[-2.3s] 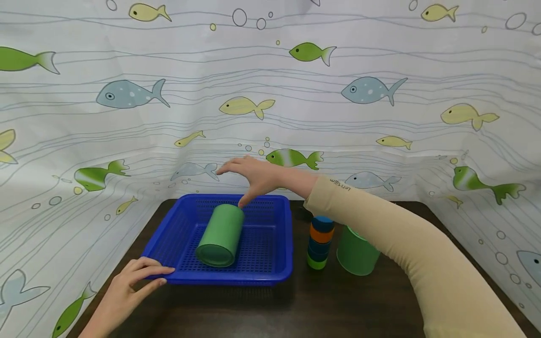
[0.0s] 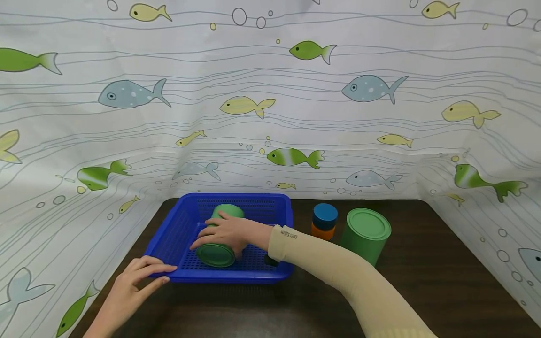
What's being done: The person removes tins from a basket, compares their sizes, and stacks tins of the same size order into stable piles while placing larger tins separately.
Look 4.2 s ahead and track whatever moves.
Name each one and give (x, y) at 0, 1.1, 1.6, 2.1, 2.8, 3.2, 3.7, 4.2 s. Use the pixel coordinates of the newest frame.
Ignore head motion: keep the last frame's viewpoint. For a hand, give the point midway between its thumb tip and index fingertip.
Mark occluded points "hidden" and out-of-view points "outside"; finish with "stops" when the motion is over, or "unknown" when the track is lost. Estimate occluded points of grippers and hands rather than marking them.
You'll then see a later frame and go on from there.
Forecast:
large green lidded tin: (220, 236) (221, 237) (219, 234) (221, 226) (228, 210) (244, 185) (294, 147) (336, 146)
right hand: (207, 257) (207, 256) (201, 243) (204, 225) (219, 196) (240, 168) (294, 128) (340, 129)

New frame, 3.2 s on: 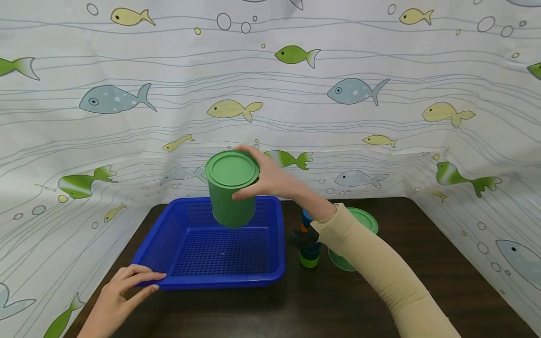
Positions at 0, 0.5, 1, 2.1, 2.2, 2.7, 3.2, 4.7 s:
large green lidded tin: (232, 189) (281, 150) (322, 147) (392, 173) (395, 176) (406, 191) (406, 216) (395, 241)
right hand: (228, 171) (281, 131) (326, 131) (400, 157) (404, 161) (414, 177) (413, 202) (401, 226)

